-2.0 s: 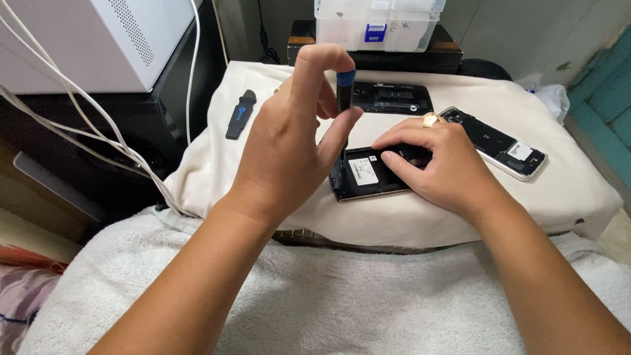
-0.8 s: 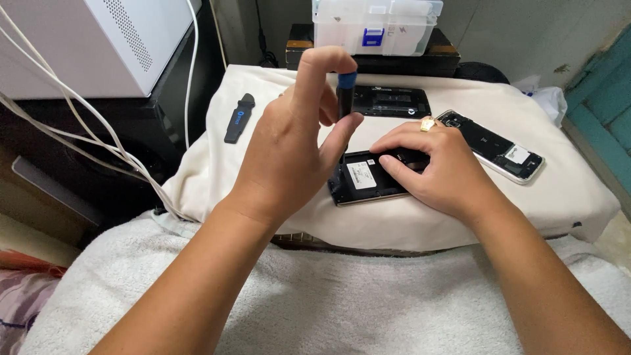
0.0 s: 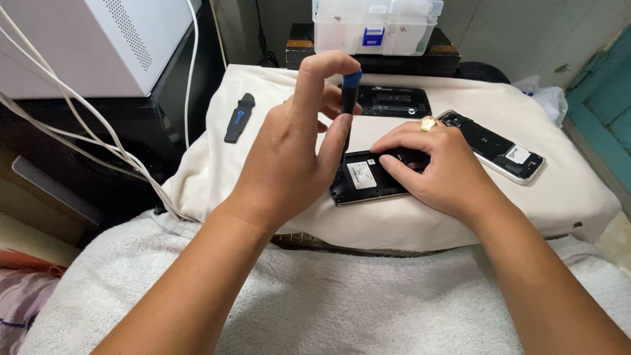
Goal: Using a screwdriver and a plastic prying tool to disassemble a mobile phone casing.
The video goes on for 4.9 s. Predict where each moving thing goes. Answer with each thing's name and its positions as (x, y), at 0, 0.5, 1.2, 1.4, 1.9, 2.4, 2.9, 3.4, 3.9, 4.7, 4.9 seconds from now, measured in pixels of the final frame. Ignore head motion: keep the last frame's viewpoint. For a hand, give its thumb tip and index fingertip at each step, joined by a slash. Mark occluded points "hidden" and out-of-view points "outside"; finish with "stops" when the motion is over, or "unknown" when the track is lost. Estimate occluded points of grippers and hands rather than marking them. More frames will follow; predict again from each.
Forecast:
black screwdriver with blue cap: (348, 107) (344, 109) (345, 111) (340, 109) (281, 78) (273, 68) (280, 90) (302, 109) (308, 109) (327, 115) (336, 114)
left hand: (338, 119)/(352, 72) (351, 120)/(344, 76) (348, 137)/(345, 69) (343, 139)/(338, 65) (294, 91)/(278, 80) (283, 71)/(272, 70) (294, 98)/(264, 61) (314, 123)/(282, 56) (320, 126)/(292, 58) (338, 141)/(326, 73) (335, 132)/(341, 70)

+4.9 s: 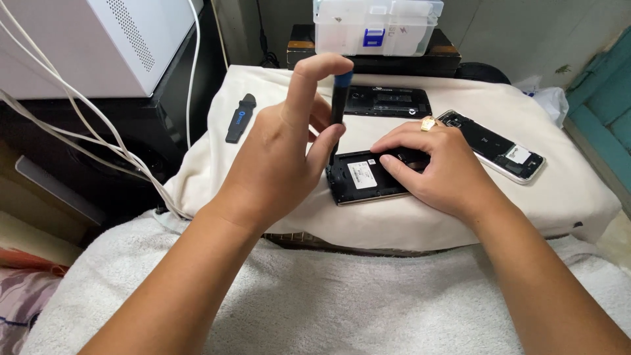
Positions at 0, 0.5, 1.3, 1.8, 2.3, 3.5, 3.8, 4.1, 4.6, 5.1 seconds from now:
black screwdriver with blue cap: (337, 113) (333, 114) (337, 113) (331, 109) (333, 111) (337, 112) (334, 111) (336, 112) (327, 112) (289, 84)
left hand: (336, 131)/(342, 70) (342, 129)/(334, 78) (331, 120)/(341, 79) (333, 120)/(328, 77) (338, 123)/(334, 79) (330, 121)/(340, 76) (329, 120)/(337, 73) (329, 125)/(340, 73) (336, 139)/(326, 62) (304, 100)/(289, 71)

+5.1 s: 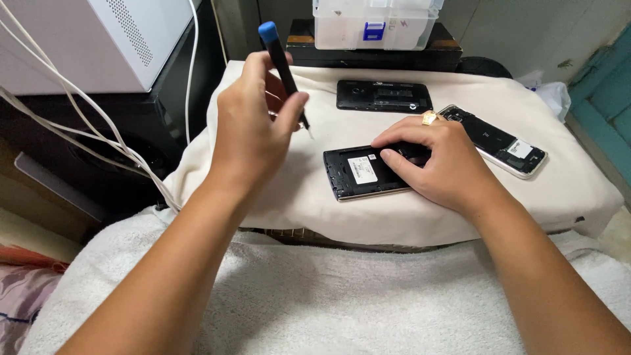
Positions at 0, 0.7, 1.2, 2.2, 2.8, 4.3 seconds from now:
black screwdriver with blue cap: (288, 79) (253, 54) (304, 104) (334, 118) (343, 121) (334, 117)
left hand: (304, 96)/(288, 66) (271, 58)/(254, 55) (320, 125)/(282, 50) (330, 143)/(337, 67) (336, 138)/(347, 80) (345, 127)/(333, 81)

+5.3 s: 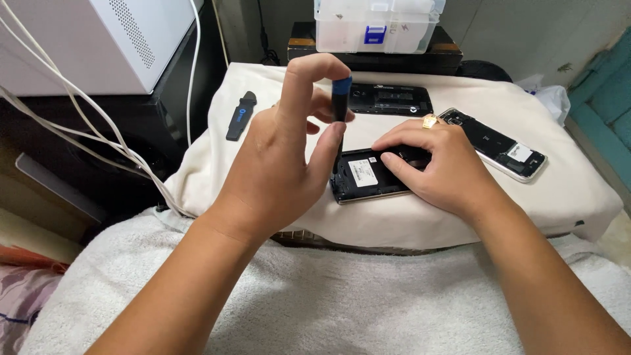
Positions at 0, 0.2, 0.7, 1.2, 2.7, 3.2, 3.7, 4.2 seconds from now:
black screwdriver with blue cap: (339, 118) (335, 117) (343, 119) (340, 119) (281, 79) (277, 61) (309, 117) (310, 114)
left hand: (334, 130)/(340, 81) (346, 127)/(331, 82) (346, 131)/(346, 79) (337, 130)/(343, 79) (294, 88)/(274, 78) (290, 64)/(276, 63) (322, 129)/(294, 62) (321, 128)/(295, 56)

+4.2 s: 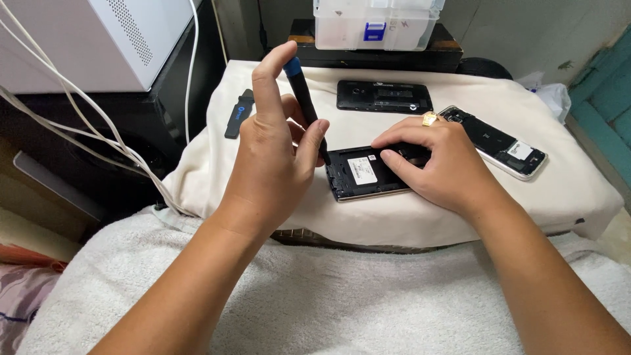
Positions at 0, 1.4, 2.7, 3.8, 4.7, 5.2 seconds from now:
black screwdriver with blue cap: (309, 111) (315, 115) (343, 134) (353, 131) stops
left hand: (320, 125)/(293, 53) (333, 131)/(292, 50) (336, 153)/(349, 83) (345, 145)/(361, 90) (347, 145)/(358, 88) (343, 144)/(362, 92)

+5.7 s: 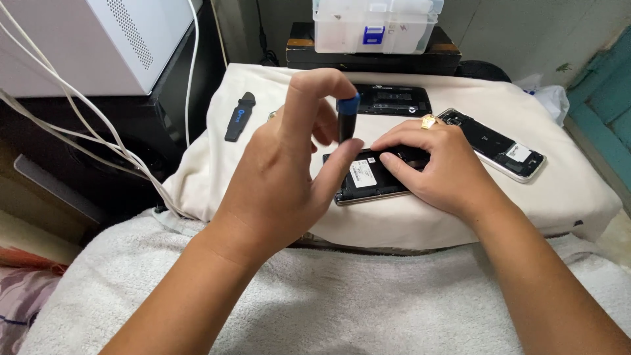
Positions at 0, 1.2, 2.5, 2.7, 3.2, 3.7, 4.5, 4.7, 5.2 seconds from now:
black screwdriver with blue cap: (346, 134) (353, 131) (348, 130) (348, 136) (345, 129) (345, 136) (348, 133) (347, 134) (290, 81)
left hand: (351, 145)/(345, 99) (347, 141)/(356, 97) (354, 142)/(349, 98) (336, 138)/(351, 93) (347, 140)/(343, 96) (358, 148)/(345, 99) (347, 146)/(351, 99) (358, 160)/(346, 92) (310, 101)/(288, 68)

